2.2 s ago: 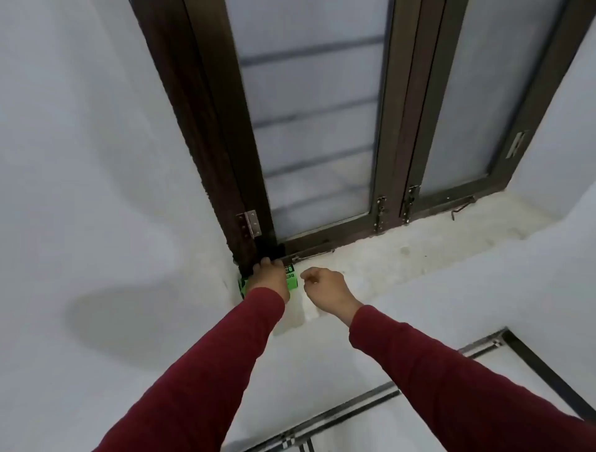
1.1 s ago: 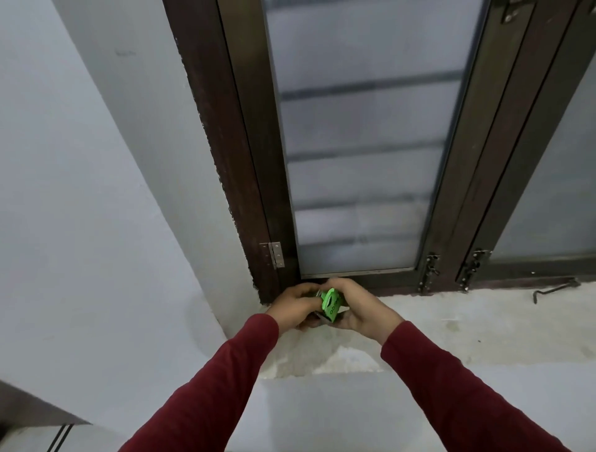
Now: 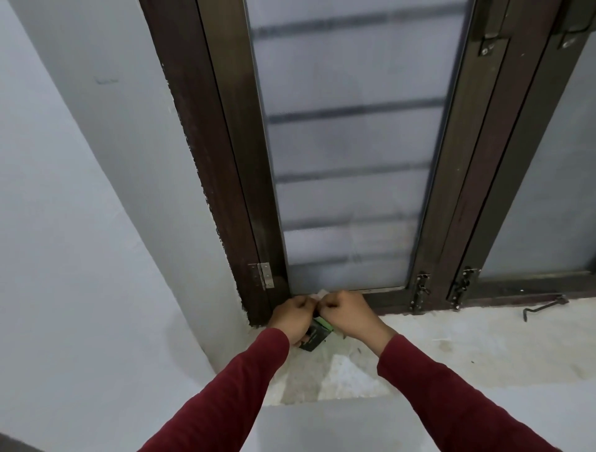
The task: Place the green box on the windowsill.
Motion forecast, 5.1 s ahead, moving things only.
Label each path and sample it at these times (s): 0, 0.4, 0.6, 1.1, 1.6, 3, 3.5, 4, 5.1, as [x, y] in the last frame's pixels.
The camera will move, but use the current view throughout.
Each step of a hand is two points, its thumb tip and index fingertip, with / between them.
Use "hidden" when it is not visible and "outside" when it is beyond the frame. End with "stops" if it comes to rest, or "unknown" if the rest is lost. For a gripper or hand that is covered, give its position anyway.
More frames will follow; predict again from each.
green and black cardboard box: [316, 331] [323, 317] [337, 313] [348, 314] [331, 315] [323, 320] [326, 318] [324, 315] [283, 339]
black garbage bag: hidden hidden hidden [387, 327] [386, 319] [410, 368] stops
left hand: [312, 295]/[320, 303] [331, 333]/[335, 309] [342, 321]/[342, 294] [353, 328]/[352, 294] [336, 331]/[331, 302] [335, 316]/[328, 288] [340, 317]/[332, 287] [338, 318]/[325, 288] [253, 333]/[257, 330]
right hand: [324, 310]/[322, 322] [332, 317]/[331, 315] [347, 315]/[342, 315] [374, 311]/[368, 313] [402, 310]/[394, 300] [339, 290]/[340, 277] [329, 293]/[330, 283] [333, 298]/[332, 295] [296, 336]/[307, 328]

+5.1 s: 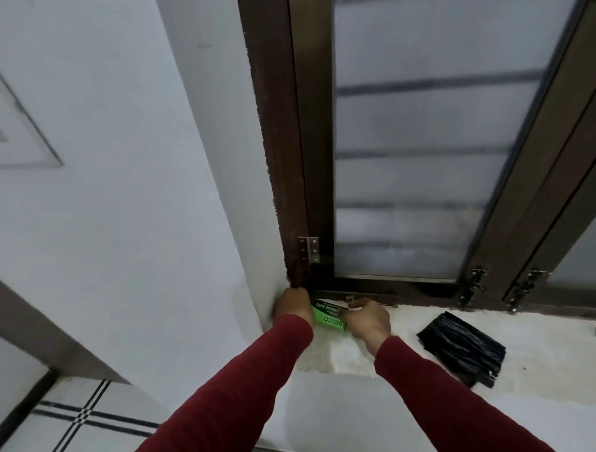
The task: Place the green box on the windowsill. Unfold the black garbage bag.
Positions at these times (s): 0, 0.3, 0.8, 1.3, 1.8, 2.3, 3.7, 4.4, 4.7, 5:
black garbage bag: [463, 348] [463, 348] [494, 333] [550, 337] [593, 343] outside hidden hidden hidden hidden
left hand: [296, 302]/[299, 300] [303, 303]/[307, 302] [401, 332]/[408, 335] [470, 326]/[464, 318] [459, 302]/[464, 299] [451, 275]/[456, 284] outside outside outside outside
right hand: [337, 311]/[348, 306] [350, 313]/[344, 302] [445, 350]/[449, 339] [479, 311]/[472, 306] [482, 299]/[478, 296] [483, 304]/[479, 292] outside outside outside outside

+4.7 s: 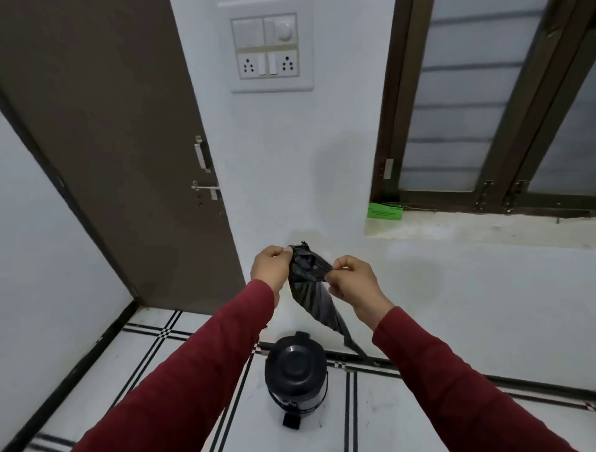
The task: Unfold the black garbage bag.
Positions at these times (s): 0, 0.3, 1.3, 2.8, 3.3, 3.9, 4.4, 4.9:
black garbage bag: [314, 289] [268, 289] [268, 290] [252, 276] [267, 271] [268, 283] [248, 338] [248, 333]
left hand: [288, 247]/[291, 257] [253, 260]/[245, 263] [228, 276]/[241, 264] [243, 272]/[239, 265] [230, 269]/[249, 257] [228, 278]/[241, 264] [213, 311]/[228, 315] [216, 303]/[226, 300]
right hand: [330, 282]/[333, 273] [301, 285]/[287, 278] [300, 285]/[297, 276] [272, 281]/[263, 270] [297, 288]/[304, 280] [307, 299]/[307, 295] [292, 349]/[295, 346] [294, 334]/[300, 333]

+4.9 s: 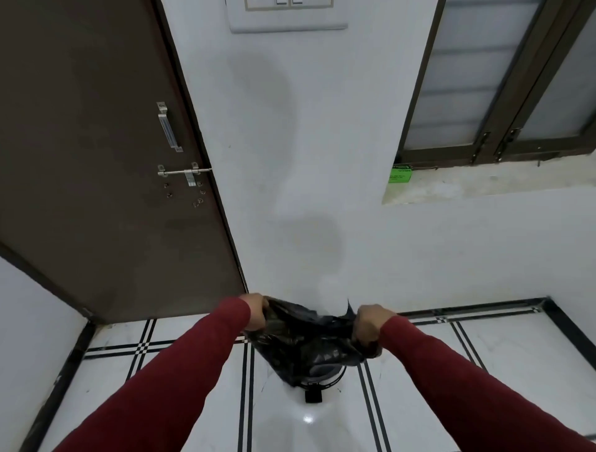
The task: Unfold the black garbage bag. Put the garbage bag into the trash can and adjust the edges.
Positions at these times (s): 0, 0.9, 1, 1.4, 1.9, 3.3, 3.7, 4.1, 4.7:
black garbage bag: [307, 342] [302, 358] [302, 299] [290, 314] [279, 287] [298, 316] [307, 335] [307, 348] [309, 333]
left hand: [259, 318]/[264, 310] [240, 341]/[242, 333] [247, 299]/[247, 288] [236, 303]/[235, 297] [252, 305]/[239, 289] [266, 330]/[265, 312] [298, 342]/[288, 331] [289, 351]/[292, 335] [282, 337]/[285, 318]
right hand: [362, 330]/[362, 326] [358, 329]/[359, 322] [364, 293]/[362, 286] [358, 311]/[348, 309] [312, 290]/[325, 283] [332, 325]/[332, 298] [328, 340]/[321, 326] [322, 360]/[325, 348] [338, 330]/[333, 315]

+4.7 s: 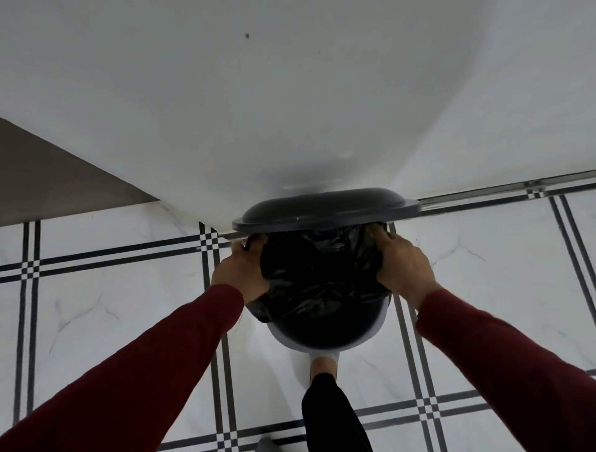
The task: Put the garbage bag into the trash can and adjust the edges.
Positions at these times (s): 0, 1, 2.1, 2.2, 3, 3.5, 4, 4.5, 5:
black garbage bag: [319, 270] [326, 275] [324, 288] [324, 285] [322, 283] [324, 284] [322, 287] [325, 290] [326, 286]
left hand: [258, 280]/[262, 235] [271, 323]/[261, 280] [287, 352]/[281, 345] [282, 345]/[278, 338] [260, 328]/[266, 319] [261, 324]/[267, 322] [274, 330]/[271, 322] [296, 351]/[286, 335] [279, 348]/[277, 343]
right hand: [387, 264]/[372, 226] [394, 290]/[396, 280] [386, 344]/[386, 336] [386, 334]/[383, 332] [314, 296]/[314, 282] [316, 295]/[310, 293] [342, 298]/[325, 291] [384, 324]/[385, 305] [385, 321]/[383, 315]

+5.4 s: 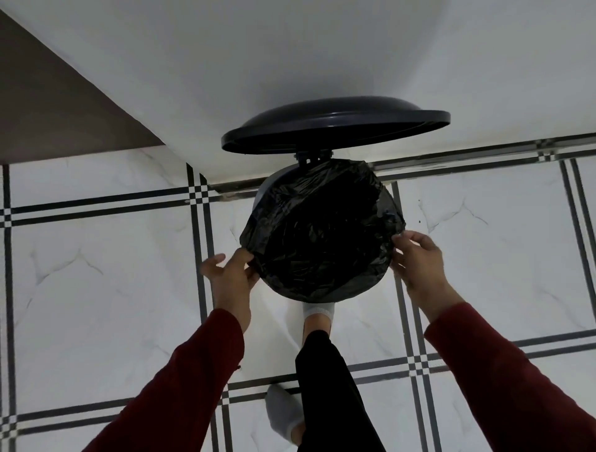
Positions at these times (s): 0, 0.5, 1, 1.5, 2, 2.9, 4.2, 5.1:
left hand: [248, 253]/[232, 253] [249, 214]/[251, 206] [276, 192]/[275, 172] [261, 178]/[270, 177] [268, 177]/[269, 181] [264, 182]/[265, 185] [267, 275]/[279, 273] [270, 266]/[274, 261]
right hand: [394, 240]/[395, 235] [383, 204]/[386, 209] [361, 173]/[358, 166] [366, 169]/[357, 168] [374, 154]/[376, 156] [307, 246]/[312, 241] [388, 268]/[381, 264] [390, 240]/[384, 240]

